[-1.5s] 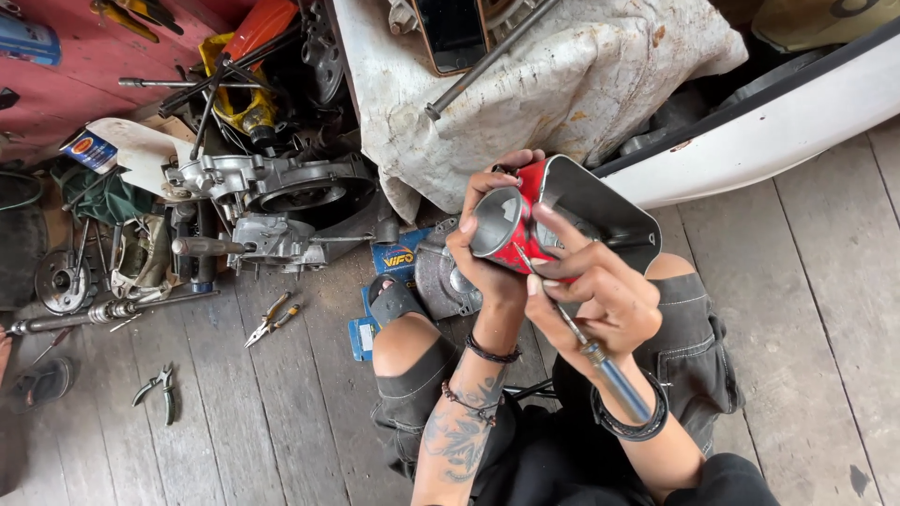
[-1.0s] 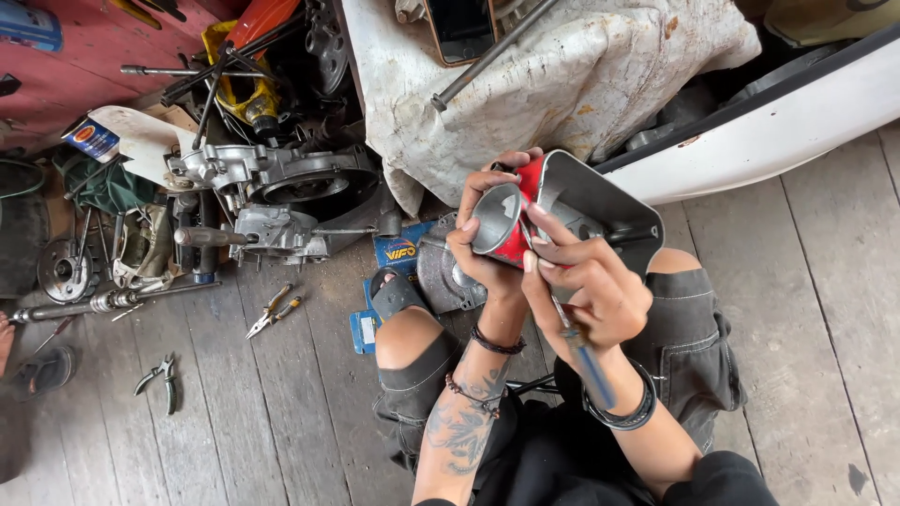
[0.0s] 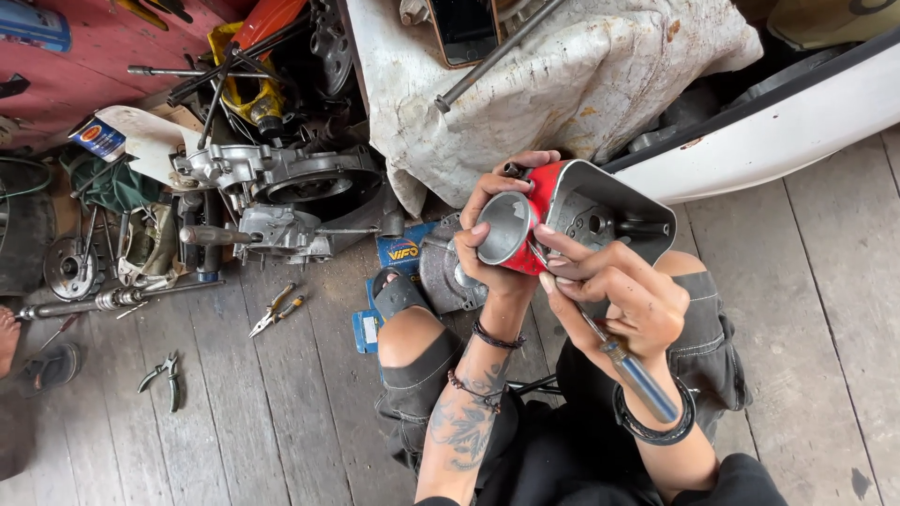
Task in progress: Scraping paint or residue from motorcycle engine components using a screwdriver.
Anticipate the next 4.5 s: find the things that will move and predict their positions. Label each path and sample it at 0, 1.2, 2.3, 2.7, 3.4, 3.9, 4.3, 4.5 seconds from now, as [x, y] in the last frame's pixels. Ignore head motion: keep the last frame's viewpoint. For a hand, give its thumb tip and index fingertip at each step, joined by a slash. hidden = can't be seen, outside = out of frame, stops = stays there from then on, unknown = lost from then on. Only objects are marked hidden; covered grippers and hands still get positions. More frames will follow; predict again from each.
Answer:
blue-handled screwdriver: [607, 342] [604, 332] [609, 323] [621, 332] [623, 329] [625, 327] [616, 327] [604, 330]
right hand: [547, 271]/[563, 304] [534, 264]/[558, 289] [539, 251]/[562, 278] [543, 262]/[570, 290] [545, 270]/[573, 290] [544, 267]/[573, 290] [546, 261]/[572, 283] [542, 251]/[566, 281]

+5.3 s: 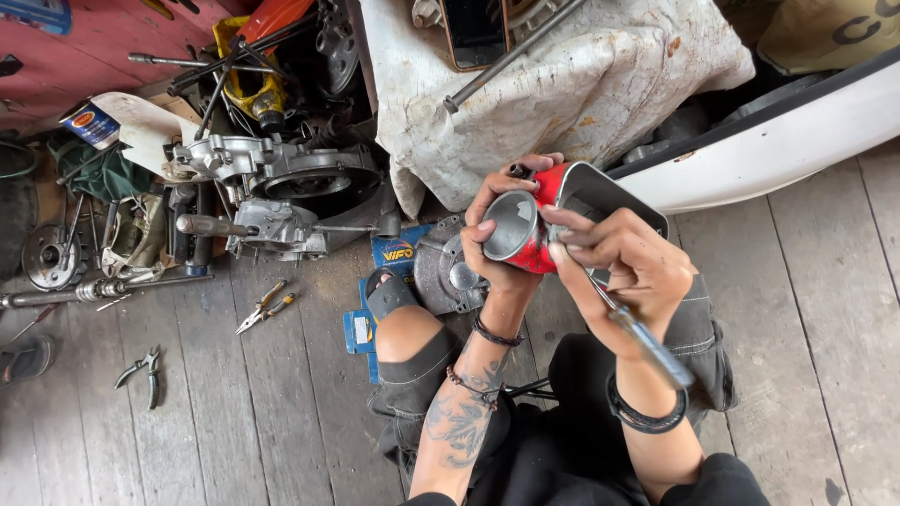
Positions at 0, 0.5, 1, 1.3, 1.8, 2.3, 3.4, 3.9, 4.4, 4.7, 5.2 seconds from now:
red and grey metal engine housing: [561, 224] [556, 221] [547, 224] [542, 235] [546, 229] [550, 234] [548, 223] [543, 220] [490, 228] [480, 258] [463, 277]
blue-handled screwdriver: [617, 311] [620, 311] [639, 365] [634, 369] [660, 369] [672, 375] [639, 363] [613, 336] [602, 327] [600, 324] [624, 337]
left hand: [487, 227]/[530, 195] [490, 227]/[531, 196] [500, 235]/[537, 200] [498, 247]/[536, 213] [498, 240]/[541, 211] [504, 245]/[550, 218] [506, 237]/[537, 204] [478, 230]/[512, 197] [470, 261]/[490, 210] [458, 287]/[488, 233] [435, 303]/[473, 254]
right hand: [551, 244]/[573, 268] [557, 236]/[576, 261] [571, 278]/[602, 317] [569, 273]/[598, 307] [577, 285]/[614, 323] [588, 295]/[625, 327] [577, 282]/[614, 320] [547, 257]/[566, 290] [549, 262]/[569, 282] [536, 248]/[559, 280] [546, 273]/[572, 289]

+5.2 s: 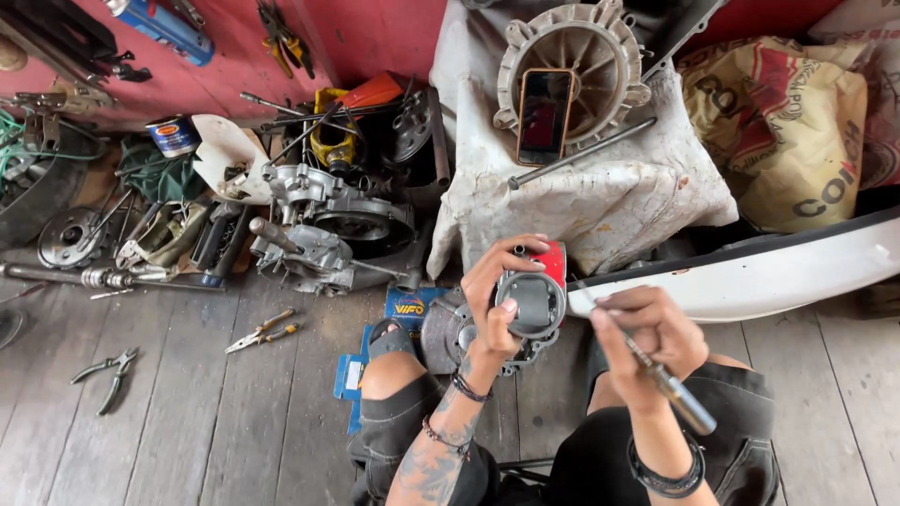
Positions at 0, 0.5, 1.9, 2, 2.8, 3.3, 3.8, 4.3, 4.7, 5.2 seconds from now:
red and grey metal engine housing: [536, 287] [534, 290] [564, 279] [563, 273] [568, 274] [567, 275] [561, 272] [552, 262] [565, 266] [568, 264]
blue-handled screwdriver: [650, 367] [662, 368] [670, 389] [667, 396] [655, 373] [654, 379] [648, 392] [638, 399] stops
left hand: [513, 300]/[543, 274] [498, 292]/[535, 268] [550, 320]/[575, 287] [549, 311]/[570, 290] [555, 315]/[574, 283] [554, 316]/[572, 285] [546, 318]/[569, 286] [548, 315]/[570, 289] [556, 314]/[579, 294] [559, 307]/[578, 288]
right hand: [592, 305]/[609, 324] [587, 316]/[610, 331] [598, 329]/[618, 347] [603, 334]/[637, 364] [602, 301]/[615, 332] [598, 305]/[614, 335] [595, 321]/[607, 344] [591, 333]/[619, 364] stops

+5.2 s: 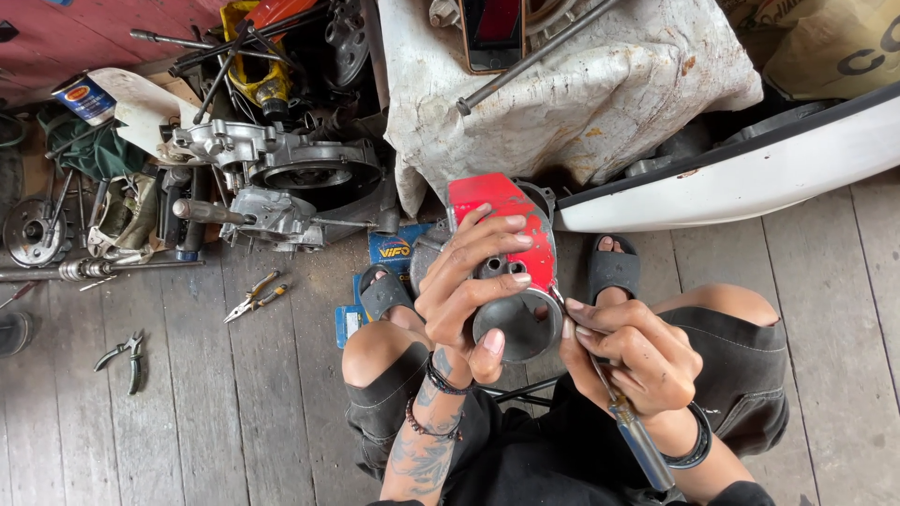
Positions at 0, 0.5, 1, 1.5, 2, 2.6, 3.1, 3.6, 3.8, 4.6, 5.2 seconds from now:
red and grey metal engine housing: [506, 259] [510, 266] [514, 266] [532, 275] [537, 273] [520, 277] [526, 281] [525, 281] [524, 279] [519, 292] [519, 296]
blue-handled screwdriver: [617, 402] [624, 404] [625, 411] [647, 420] [625, 395] [711, 381] [668, 390] [670, 393] [669, 390] [691, 374] [652, 388]
left hand: [493, 328]/[526, 284] [486, 332]/[525, 289] [484, 321]/[520, 277] [501, 334]/[537, 298] [509, 325]/[545, 289] [485, 318]/[518, 286] [494, 311]/[529, 286] [493, 309]/[528, 284] [491, 311]/[526, 284] [482, 306]/[531, 280] [485, 289]/[533, 277]
right hand: [565, 315]/[596, 348] [568, 317]/[595, 346] [560, 330]/[593, 359] [571, 341]/[607, 366] [570, 307]/[600, 340] [622, 302]/[658, 342] [580, 322]/[609, 352] [570, 334]/[608, 351] [574, 329]/[618, 355] [615, 290]/[655, 323] [597, 311]/[567, 320]

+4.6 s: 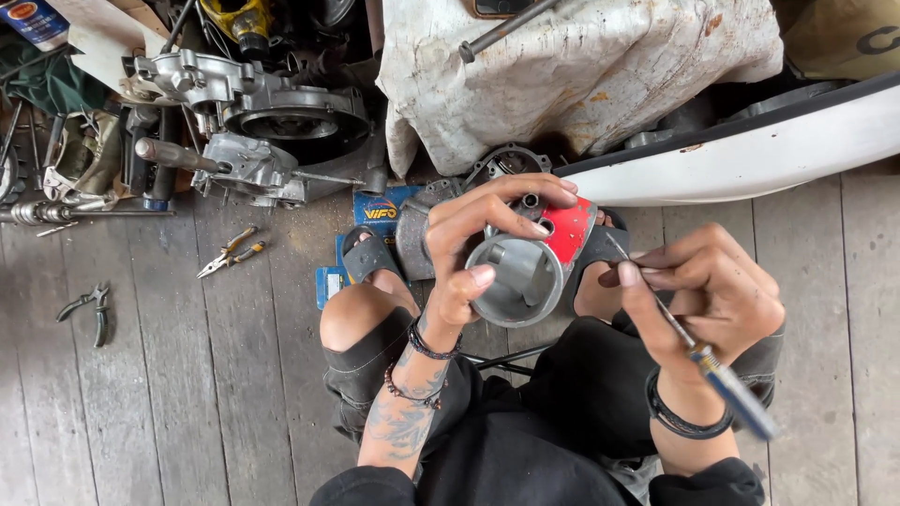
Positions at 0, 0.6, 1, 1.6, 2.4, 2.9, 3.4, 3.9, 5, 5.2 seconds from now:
red and grey metal engine housing: [529, 253] [526, 257] [525, 259] [537, 257] [543, 258] [533, 242] [543, 225] [600, 224] [644, 247] [654, 257]
blue-handled screwdriver: [695, 349] [651, 362] [662, 320] [731, 360] [716, 359] [637, 329] [604, 274] [636, 275] [717, 282] [717, 296]
left hand: [489, 265]/[540, 241] [491, 247]/[540, 239] [495, 257]/[535, 203] [504, 254]/[552, 209] [507, 259]/[562, 220] [477, 208]/[516, 178] [497, 206]/[527, 175] [611, 185]/[596, 172] [483, 152]/[455, 174] [500, 169]/[491, 142]
right hand: [622, 258]/[662, 295] [599, 281]/[569, 288] [638, 238]/[613, 202] [667, 339]/[642, 310] [643, 314]/[647, 321] [591, 274]/[604, 263] [563, 217]/[563, 247] [604, 222]/[602, 238] [694, 221]/[673, 246] [703, 234]/[701, 275]

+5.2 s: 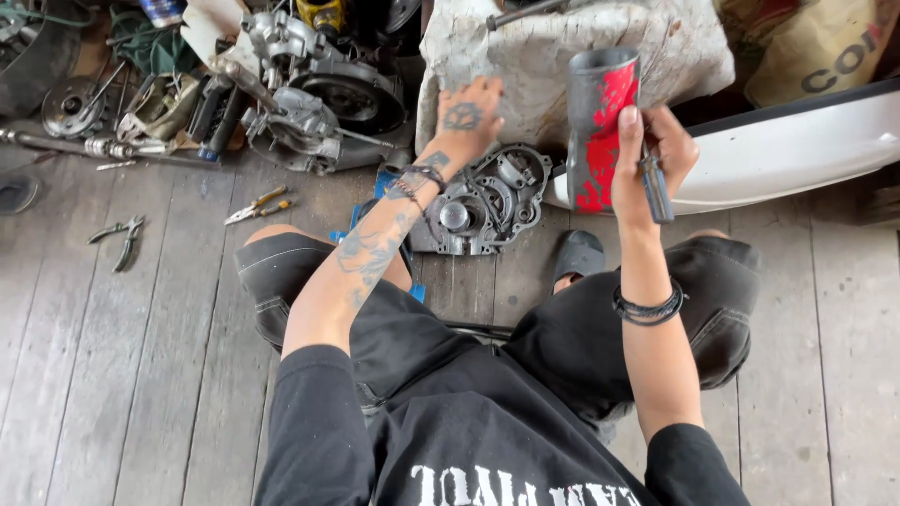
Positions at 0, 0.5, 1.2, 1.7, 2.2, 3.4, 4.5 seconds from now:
red and grey metal engine housing: [603, 132] [600, 123] [541, 147] [541, 173] [538, 157] [486, 97] [529, 110]
blue-handled screwdriver: [648, 166] [661, 139] [639, 129] [600, 140] [596, 122] hidden [685, 120]
left hand: [503, 119]/[499, 98] [585, 100]/[582, 83] [542, 164]/[542, 118] [535, 177]/[546, 149] [545, 161]/[549, 140] [507, 109]/[474, 103] [521, 62]/[528, 63]
right hand: [635, 104]/[639, 154] [647, 93]/[635, 126] [613, 107]/[607, 140] [567, 135]/[576, 131] [566, 136]/[568, 144] [543, 105]/[523, 96] [684, 93]/[693, 103]

